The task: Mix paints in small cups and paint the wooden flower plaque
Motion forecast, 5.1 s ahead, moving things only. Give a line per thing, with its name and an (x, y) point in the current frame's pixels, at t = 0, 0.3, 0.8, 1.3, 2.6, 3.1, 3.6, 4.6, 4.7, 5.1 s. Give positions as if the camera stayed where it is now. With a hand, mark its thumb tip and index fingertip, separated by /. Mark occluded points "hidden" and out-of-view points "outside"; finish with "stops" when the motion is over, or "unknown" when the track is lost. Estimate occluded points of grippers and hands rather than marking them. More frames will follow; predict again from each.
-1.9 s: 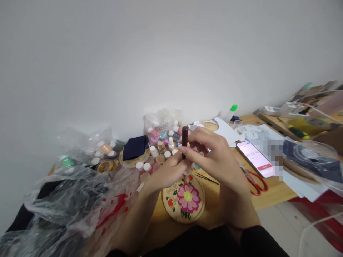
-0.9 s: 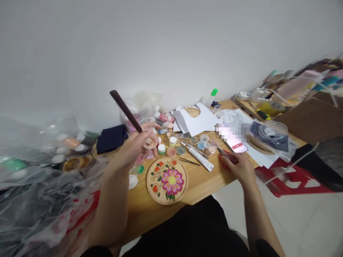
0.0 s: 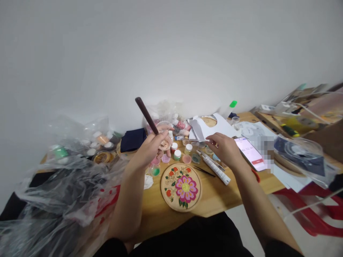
palette knife with dark wooden handle: (152, 124) (149, 124) (149, 124) (150, 124) (172, 131) (173, 132) (170, 131) (164, 129) stops
small clear cup of peach paint: (165, 143) (163, 144) (162, 144) (162, 143) (177, 155) (179, 155) (177, 154) (174, 149) stops
clear plastic pipette: (204, 143) (197, 140) (196, 141) (219, 133) hidden hidden (235, 153) (249, 163) (249, 164) (243, 171)
left hand: (169, 131)/(174, 129) (168, 130)/(173, 128) (166, 130)/(171, 127) (166, 130)/(173, 128) (185, 141)/(191, 142) (186, 141)/(191, 142) (186, 139)/(190, 147) (183, 137)/(185, 138) stops
right hand: (206, 142)/(205, 142) (201, 139)/(200, 142) (200, 139)/(200, 141) (226, 134)/(226, 131) unknown

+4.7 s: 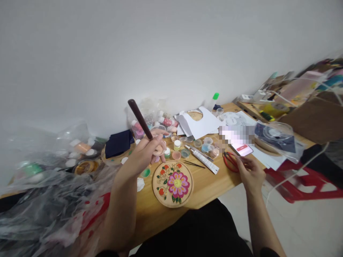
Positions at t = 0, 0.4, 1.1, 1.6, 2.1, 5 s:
palette knife with dark wooden handle: (145, 128) (144, 127) (143, 127) (144, 127) (155, 134) (192, 151)
small clear cup of peach paint: (159, 148) (159, 148) (159, 148) (159, 149) (164, 157) (157, 149)
clear plastic pipette: (235, 151) (230, 159) (227, 161) (226, 152) hidden (158, 134)
left hand: (166, 134)/(170, 134) (164, 135)/(168, 135) (165, 135)/(169, 134) (166, 135)/(170, 136) (175, 142)/(174, 148) (162, 151)/(164, 146)
right hand: (237, 157)/(239, 159) (233, 157)/(234, 156) (224, 161)/(226, 161) (229, 153)/(229, 151) (135, 117)/(143, 117) (179, 150)/(175, 152)

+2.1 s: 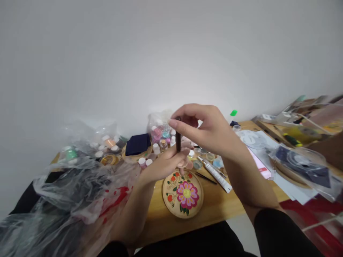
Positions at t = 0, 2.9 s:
palette knife with dark wooden handle: (178, 139) (213, 158)
small clear cup of peach paint: (182, 162) (176, 153)
left hand: (193, 150)/(191, 156) (180, 156)/(183, 152)
right hand: (170, 124)/(174, 125) (201, 155)/(198, 156)

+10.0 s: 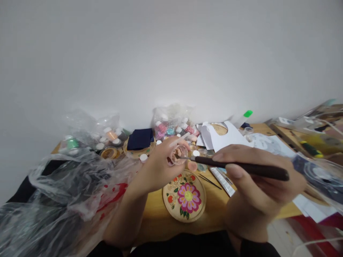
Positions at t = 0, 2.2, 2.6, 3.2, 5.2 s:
palette knife with dark wooden handle: (230, 166) hidden hidden hidden (255, 188)
small clear cup of peach paint: (178, 153) (179, 155) (180, 154) (180, 154) (183, 161)
left hand: (183, 159)/(188, 155) (182, 161)/(189, 156) (186, 161)/(190, 155) (185, 160)/(190, 154) (192, 163)/(190, 165)

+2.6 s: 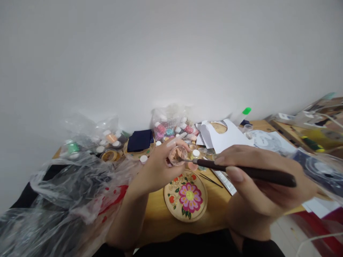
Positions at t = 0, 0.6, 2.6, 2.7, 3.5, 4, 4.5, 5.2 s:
palette knife with dark wooden handle: hidden hidden (251, 187) (255, 185) (238, 182) (237, 173) (238, 178) (239, 178)
small clear cup of peach paint: (178, 154) (178, 154) (181, 162) (184, 164) (181, 163) stops
clear plastic pipette: (177, 139) (177, 138) (180, 144) (183, 145) (183, 144) (184, 143) (185, 144) (186, 146)
left hand: (185, 161)/(188, 155) (184, 160)/(188, 154) (190, 163)/(189, 165) (193, 166)/(191, 167) (190, 165)/(189, 165) (188, 165)/(188, 165) (188, 167)/(189, 167) (188, 167)/(188, 169)

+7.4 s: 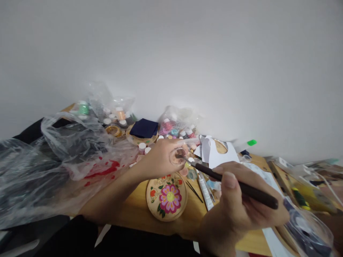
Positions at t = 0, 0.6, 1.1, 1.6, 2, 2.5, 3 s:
palette knife with dark wooden handle: (225, 180) (221, 176) (222, 175) (222, 173) (222, 172) (219, 173) (223, 177)
left hand: (184, 159)/(186, 160) (185, 155)/(184, 157) (185, 156)/(183, 156) (185, 155)/(183, 156) (184, 154)/(183, 156) (185, 154)/(183, 157) (180, 152)/(181, 154)
right hand: (222, 171)/(217, 176) (220, 169)/(215, 173) (220, 167)/(216, 171) (219, 166)/(214, 167) (219, 167)/(214, 168) (220, 166)/(214, 170) (224, 170)/(219, 172)

